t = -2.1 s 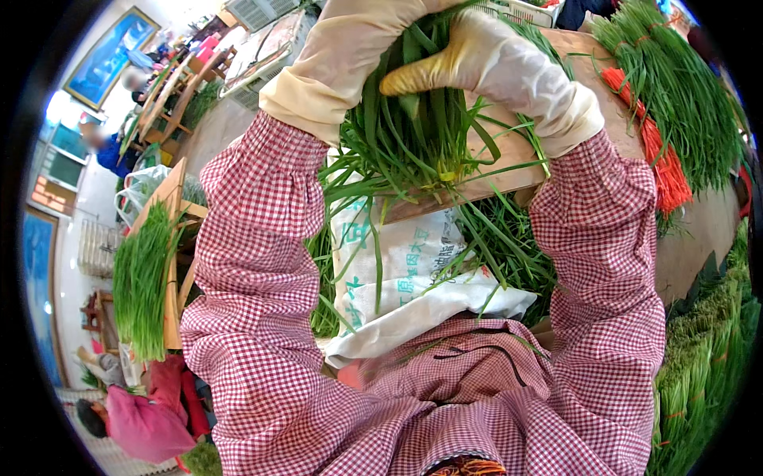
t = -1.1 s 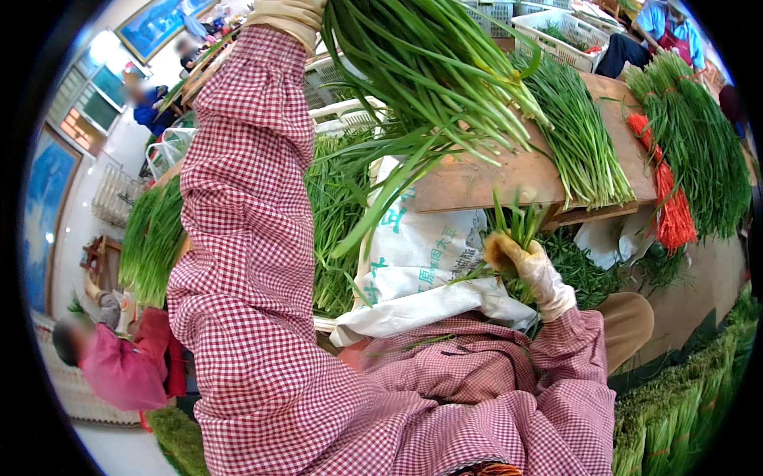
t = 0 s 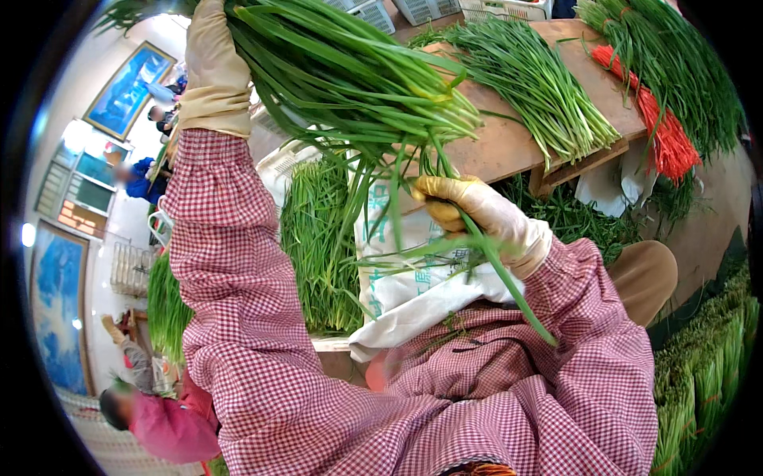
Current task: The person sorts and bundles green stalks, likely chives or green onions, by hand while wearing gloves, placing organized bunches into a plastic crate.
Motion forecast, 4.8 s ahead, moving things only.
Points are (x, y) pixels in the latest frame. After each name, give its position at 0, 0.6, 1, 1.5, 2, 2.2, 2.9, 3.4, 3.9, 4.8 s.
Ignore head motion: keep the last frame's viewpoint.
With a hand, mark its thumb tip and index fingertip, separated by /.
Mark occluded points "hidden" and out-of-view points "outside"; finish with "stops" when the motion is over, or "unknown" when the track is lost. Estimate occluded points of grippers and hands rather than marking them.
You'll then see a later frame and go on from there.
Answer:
large bunch of green chives: (340, 74) (319, 80) (328, 92) (337, 101) (289, 98) (321, 89) (300, 95) (304, 105) (342, 133) (324, 160)
left hand: outside (171, 32)/(190, 23) (189, 38)/(208, 27) (201, 48)/(221, 38) (174, 62)/(189, 51) (189, 45)/(205, 35) (162, 63)/(179, 49) (174, 71)/(193, 55) (207, 71)/(233, 60) (201, 94)/(223, 78)
right hand: (423, 179)/(414, 198) (470, 208)/(464, 189) (453, 161)/(412, 146) (470, 174)/(433, 147) (508, 188)/(484, 179) (423, 164)/(400, 164) (491, 218)/(480, 218) (438, 238)/(435, 253) (464, 166)/(434, 160) (461, 197)/(439, 204)

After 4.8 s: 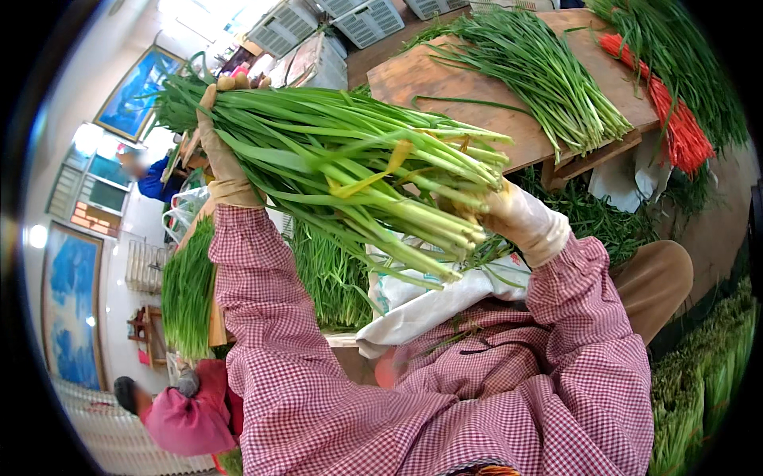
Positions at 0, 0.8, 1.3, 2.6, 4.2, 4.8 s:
large bunch of green chives: (334, 155) (309, 150) (300, 156) (308, 181) (329, 183) (303, 184)
left hand: (210, 94)/(231, 78) (202, 91)/(220, 80) (184, 117)/(203, 102) (184, 114)/(193, 92) (223, 110)/(231, 91) (193, 118)/(205, 98)
right hand: (468, 190)/(447, 198) (434, 199)/(449, 192) (466, 189)/(462, 156) (410, 179)/(406, 173) (539, 240)/(546, 242) (473, 201)/(472, 200)

